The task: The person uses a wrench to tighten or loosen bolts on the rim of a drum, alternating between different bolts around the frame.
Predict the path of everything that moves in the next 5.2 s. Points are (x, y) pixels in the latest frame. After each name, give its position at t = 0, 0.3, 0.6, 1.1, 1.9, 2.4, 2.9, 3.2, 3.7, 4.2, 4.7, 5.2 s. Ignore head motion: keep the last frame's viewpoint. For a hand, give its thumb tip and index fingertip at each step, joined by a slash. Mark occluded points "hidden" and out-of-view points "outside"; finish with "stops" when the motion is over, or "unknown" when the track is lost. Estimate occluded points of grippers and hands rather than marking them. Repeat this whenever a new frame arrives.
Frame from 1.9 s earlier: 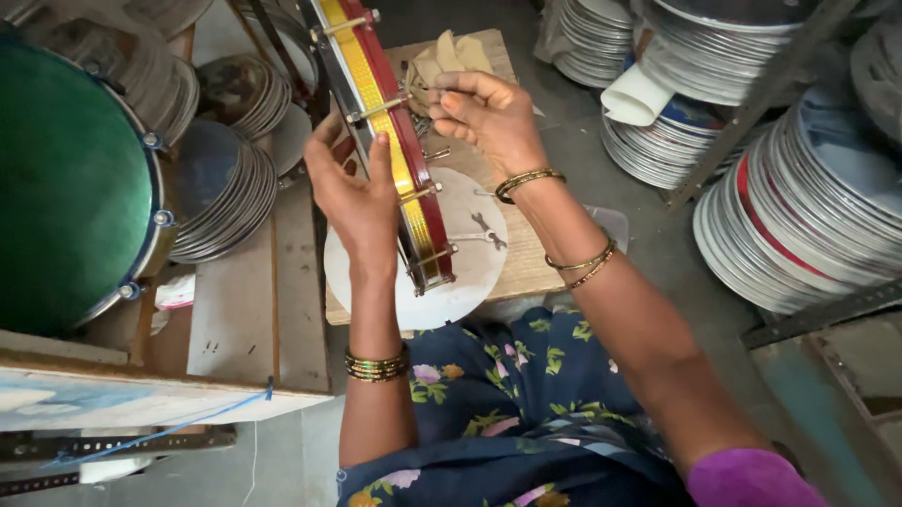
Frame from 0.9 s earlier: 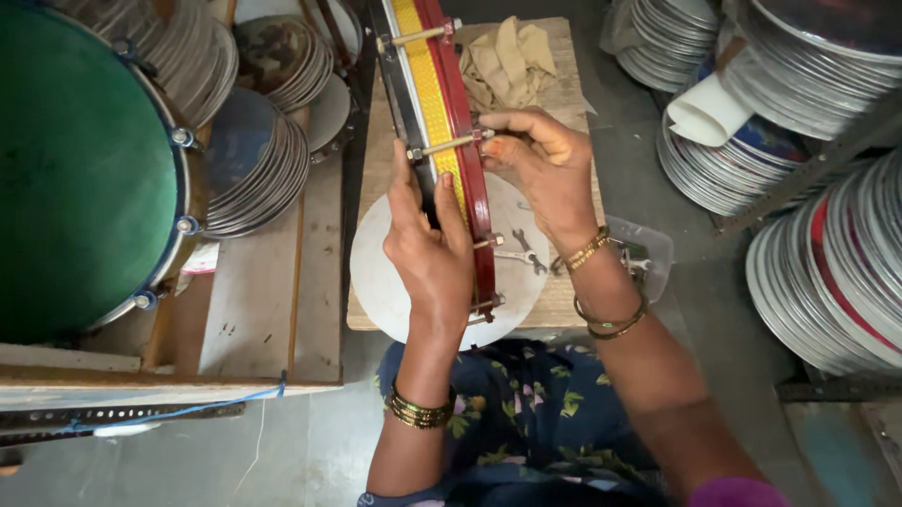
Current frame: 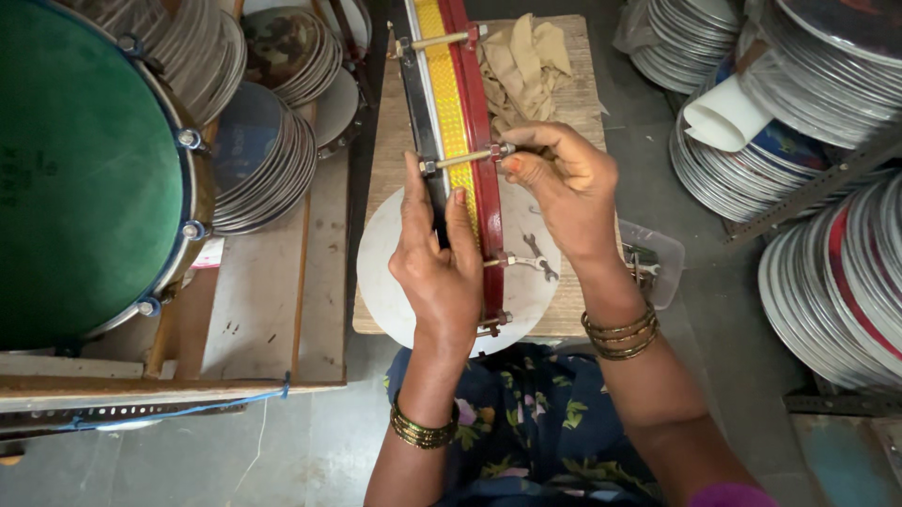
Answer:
left hand: (452, 197)/(405, 153) (452, 198)/(404, 153) (454, 201)/(406, 156) (456, 199)/(409, 152) (454, 206)/(407, 159) (453, 209)/(412, 163) (453, 209)/(408, 165) (450, 211)/(403, 166) (453, 215)/(411, 173) (454, 219)/(411, 176) (453, 218)/(413, 176) (449, 222)/(405, 177)
right hand: (513, 156)/(510, 136) (506, 156)/(503, 137) (508, 143)/(508, 159) (514, 142)/(507, 150) (519, 134)/(512, 169) (533, 130)/(509, 160) (509, 150)/(508, 168) (501, 148)/(499, 176) (508, 153)/(505, 182) (503, 162)/(510, 187) (515, 158)/(503, 186) (506, 161)/(503, 196)

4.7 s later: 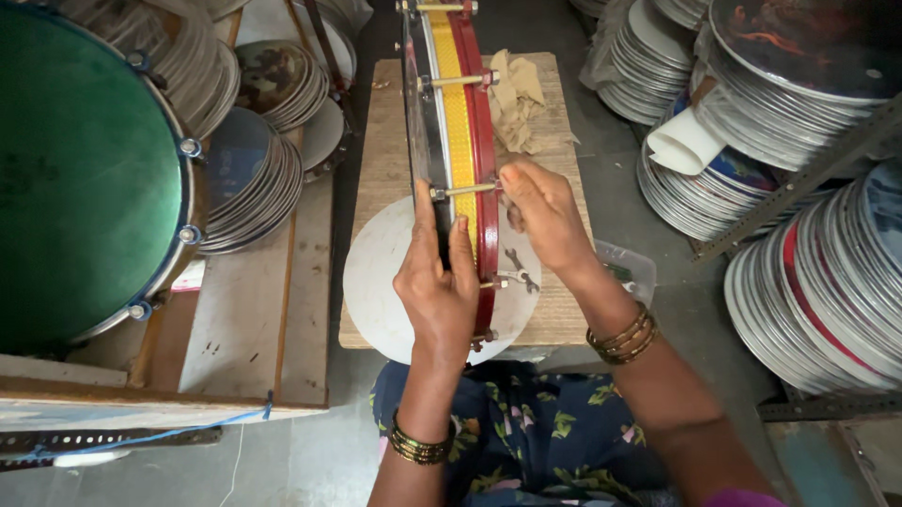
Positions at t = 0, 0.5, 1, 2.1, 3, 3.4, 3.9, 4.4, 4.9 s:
red, yellow and black frame drum: (455, 169) (454, 172) (453, 176) (460, 185) (464, 187) (457, 196) (463, 211) (460, 208) (458, 217)
steel open-ended wrench: (520, 270) (520, 270) (520, 270) (515, 250) (520, 261) (553, 228) (616, 267) (587, 320) (550, 241)
small silver hex nut: hidden hidden (491, 187) (490, 131) (505, 167) (504, 172) (506, 180) (505, 179) (509, 193)
left hand: (455, 222)/(419, 181) (451, 225)/(412, 182) (449, 229)/(408, 190) (444, 155)/(417, 111) (464, 185)/(442, 146) (466, 185)/(467, 178) (473, 189)/(471, 183) (475, 189)/(471, 185) (479, 204)/(475, 196)
right hand: (511, 168)/(499, 194) (503, 170)/(500, 203) (495, 159)/(495, 198) (513, 249)/(521, 258) (519, 272)/(525, 272) (557, 193)/(549, 204) (630, 241)/(651, 208) (590, 322)/(633, 324) (538, 210)/(542, 179)

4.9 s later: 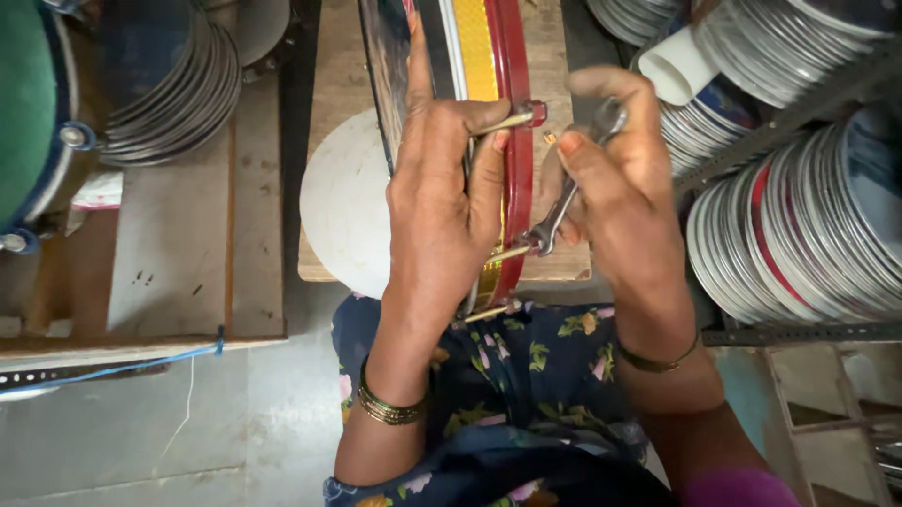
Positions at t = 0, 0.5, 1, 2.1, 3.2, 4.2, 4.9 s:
red, yellow and black frame drum: (468, 141) (460, 139) (470, 138) (465, 145) (454, 149) (456, 180) (449, 193)
steel open-ended wrench: (575, 180) (641, 199) (594, 251) (585, 285) (578, 300) (622, 328) (643, 258)
small silver hex nut: (544, 111) (536, 97) (548, 102) (534, 103) (529, 117) (544, 286) (527, 304)
left hand: (499, 124)/(495, 113) (488, 116)/(476, 106) (499, 119)/(483, 113) (489, 110)/(477, 107) (484, 130)/(468, 129) (488, 288)/(473, 284) (474, 315)/(457, 312)
right hand: (569, 138)/(577, 95) (680, 167)/(698, 140) (607, 252)/(635, 239) (601, 313)/(639, 319) (584, 338)/(621, 336) (656, 391)/(680, 396) (672, 231)/(645, 208)

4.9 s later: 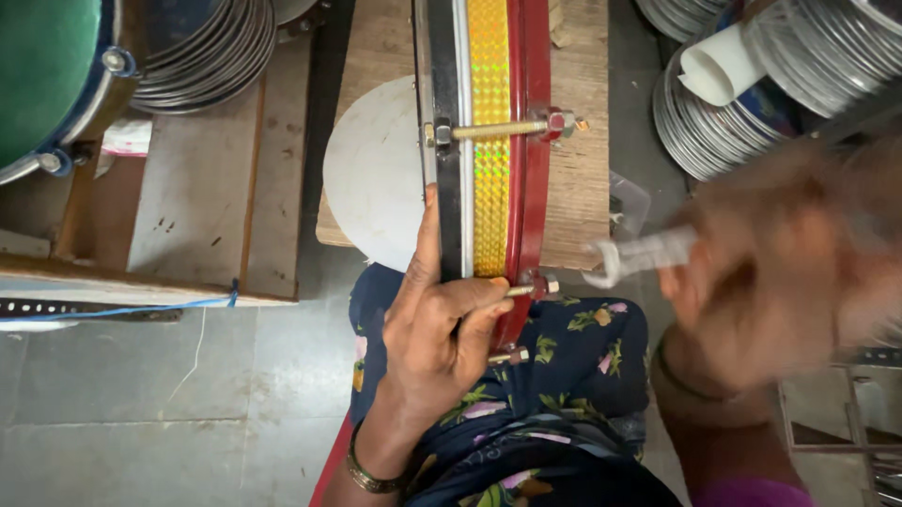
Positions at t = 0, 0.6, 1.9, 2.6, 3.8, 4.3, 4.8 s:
red, yellow and black frame drum: (488, 169) (485, 169) (486, 152) (498, 160) stops
steel open-ended wrench: (676, 249) (621, 212) (637, 295) (661, 196) (630, 318) (625, 307) (620, 296)
small silver hex nut: (551, 286) (558, 281) (555, 269) (563, 282) (570, 282) (561, 288) (569, 282)
left hand: (498, 291)/(481, 286) (515, 292)/(494, 288) (512, 280)/(490, 276) (517, 289)/(498, 282) (520, 288)/(502, 284) (514, 291)/(498, 290) (525, 291)/(501, 286)
right hand: (710, 225)/(684, 200) (632, 153)/(634, 132) (700, 323)/(687, 321) (733, 148)/(731, 113) (657, 354)/(661, 358) (591, 144)/(574, 127) (676, 226)/(676, 226)

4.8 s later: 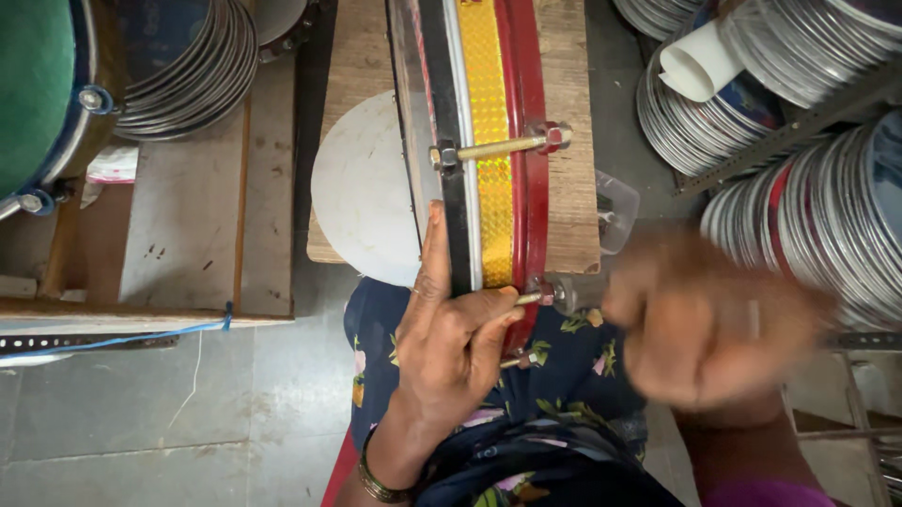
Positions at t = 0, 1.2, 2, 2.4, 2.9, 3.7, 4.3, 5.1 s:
red, yellow and black frame drum: (486, 172) (468, 164) (461, 162) (468, 168) (499, 161) (414, 178) (471, 152) (515, 118)
steel open-ended wrench: (609, 304) (584, 316) (535, 180) hidden hidden hidden hidden (585, 279)
small silver hex nut: (558, 293) (543, 256) (529, 238) (530, 235) (555, 237) (571, 224) (584, 212) (567, 213)
left hand: (517, 301)/(492, 297) (510, 272)/(485, 268) (494, 258)/(479, 259) (498, 253)/(483, 257) (527, 259)/(511, 256) (554, 223)/(542, 192) (522, 256)/(522, 228) (536, 219)/(526, 219)
right hand: (659, 233)/(660, 232) (582, 351)/(600, 319) (502, 67)/(487, 50) (496, 156)/(472, 146) (587, 275)/(568, 245) unknown

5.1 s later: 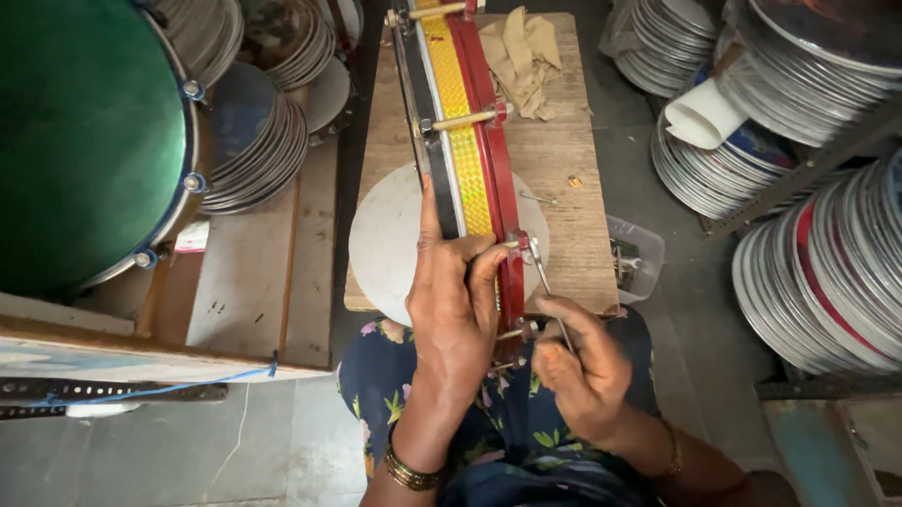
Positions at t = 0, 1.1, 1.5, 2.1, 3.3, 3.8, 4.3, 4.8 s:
red, yellow and black frame drum: (465, 172) (437, 202) (439, 211) (454, 208) stops
steel open-ended wrench: (554, 299) (542, 359) (643, 303) (658, 275) (530, 209) (558, 281) (643, 292) (595, 295)
small silver hex nut: (533, 244) (500, 305) (508, 328) (536, 353) (533, 364) (532, 358) stops
left hand: (492, 246)/(482, 245) (450, 193)/(322, 131) (448, 223)/(366, 160) (474, 262)/(479, 224) (484, 265)/(480, 253) (476, 259)/(474, 246) (478, 262)/(474, 251) (480, 266)/(473, 255)
right hand: (549, 349)/(547, 303) (544, 379)/(548, 383) (647, 319)/(627, 294) (688, 279)/(750, 249) (519, 142)/(505, 159) (582, 265)/(559, 274) (675, 339)/(660, 281) (578, 339)/(614, 299)

